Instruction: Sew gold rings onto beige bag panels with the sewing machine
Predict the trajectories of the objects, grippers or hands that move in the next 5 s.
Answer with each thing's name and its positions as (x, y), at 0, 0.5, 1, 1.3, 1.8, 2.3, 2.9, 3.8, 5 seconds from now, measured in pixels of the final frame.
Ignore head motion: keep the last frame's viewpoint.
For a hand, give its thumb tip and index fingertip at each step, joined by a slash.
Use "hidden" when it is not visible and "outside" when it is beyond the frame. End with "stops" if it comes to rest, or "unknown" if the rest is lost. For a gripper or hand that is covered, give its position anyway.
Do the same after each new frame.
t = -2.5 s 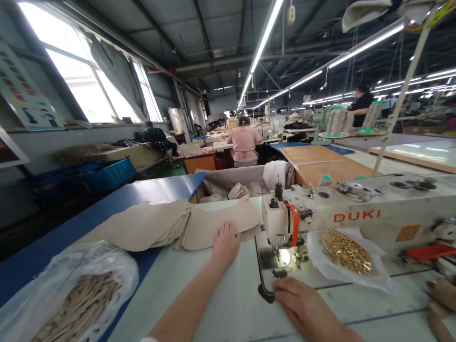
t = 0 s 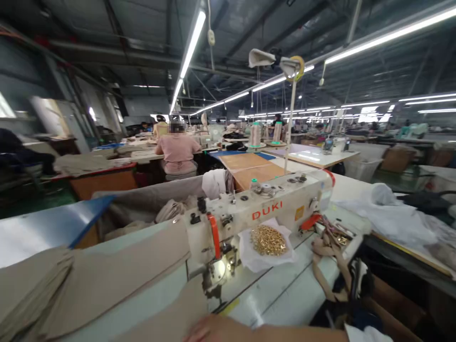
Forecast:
beige bag panel: (165, 321) (158, 327) (149, 335) (142, 341) outside stops
small gold ring: hidden hidden hidden hidden hidden (250, 239) (235, 266) (205, 314) (193, 321)
small beige fabric loop: hidden hidden hidden hidden hidden hidden (196, 295) (200, 318) (190, 325)

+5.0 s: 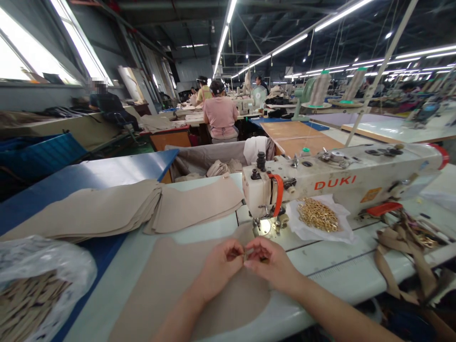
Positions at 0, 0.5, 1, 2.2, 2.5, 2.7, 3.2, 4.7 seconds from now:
small gold ring: (246, 254) (250, 250) (251, 250) (255, 254) (263, 249) (258, 243) (253, 241) hidden
small beige fabric loop: (243, 256) (246, 252) (248, 251) (252, 255) (258, 249) (253, 244) (248, 242) (254, 249)
left hand: (245, 259)/(243, 260) (246, 257)/(242, 260) (249, 253)/(243, 251) (253, 256)/(247, 255) (243, 244)/(245, 233) (244, 251)/(246, 235) (246, 258)/(249, 245) (253, 246)/(256, 251)
right hand: (245, 263)/(246, 252) (253, 254)/(252, 259) (254, 252)/(253, 258) (257, 257)/(256, 261) (264, 251)/(265, 254) (257, 244)/(260, 248) (253, 246)/(254, 249) (258, 269)/(257, 268)

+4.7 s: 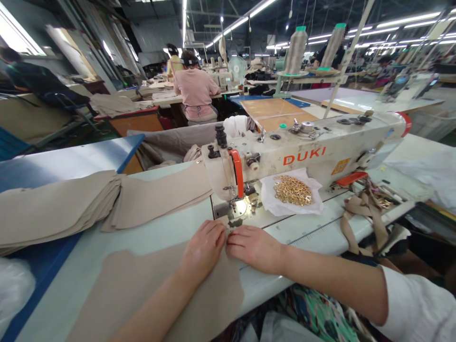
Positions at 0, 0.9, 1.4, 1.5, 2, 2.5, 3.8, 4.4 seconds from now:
beige bag panel: (162, 288) (162, 288) (162, 288) (162, 288) (162, 288) (152, 290) (184, 236) (179, 254)
left hand: (225, 231)/(228, 236) (226, 231)/(229, 235) (225, 231)/(229, 234) (225, 230)/(229, 234) (225, 231)/(230, 235) (223, 234)/(230, 233) (232, 210)/(237, 210) (232, 216)/(236, 212)
right hand: (230, 253)/(230, 251) (230, 255)/(230, 254) (230, 255)/(229, 254) (230, 255)/(229, 254) (231, 250)/(229, 249) (229, 245)/(228, 243) (239, 220)/(237, 220) (238, 227)/(237, 227)

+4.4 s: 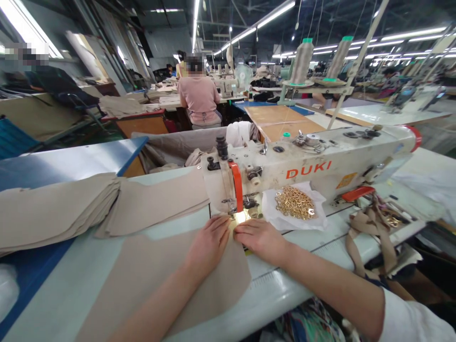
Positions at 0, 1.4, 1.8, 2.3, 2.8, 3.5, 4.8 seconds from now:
beige bag panel: (171, 275) (170, 271) (170, 269) (131, 334) (86, 254) (156, 201) (151, 203)
left hand: (231, 229)/(235, 223) (230, 232)/(235, 221) (230, 229)/(234, 220) (216, 272)/(224, 247) (51, 327)/(39, 292) (173, 210)/(163, 197) unknown
right hand: (237, 240)/(235, 240) (236, 240)/(235, 240) (236, 238)/(235, 238) (228, 278)/(227, 276) (228, 275)/(219, 269) (231, 269)/(221, 268) (216, 305)/(192, 313)

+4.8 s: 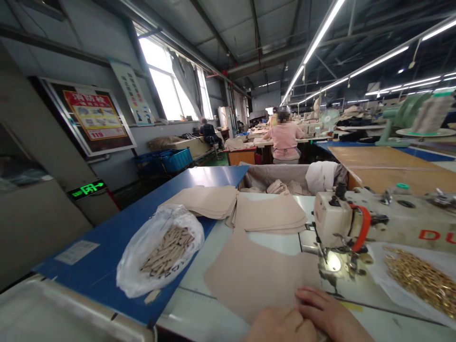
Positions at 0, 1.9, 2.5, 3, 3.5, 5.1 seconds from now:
beige bag panel: hidden (270, 260) (262, 276) stops
small gold ring: hidden hidden hidden (391, 256) (325, 266) hidden
small beige fabric loop: hidden hidden hidden (315, 256) (319, 266) hidden
right hand: (313, 323)/(293, 311) (401, 295)/(371, 279) unknown

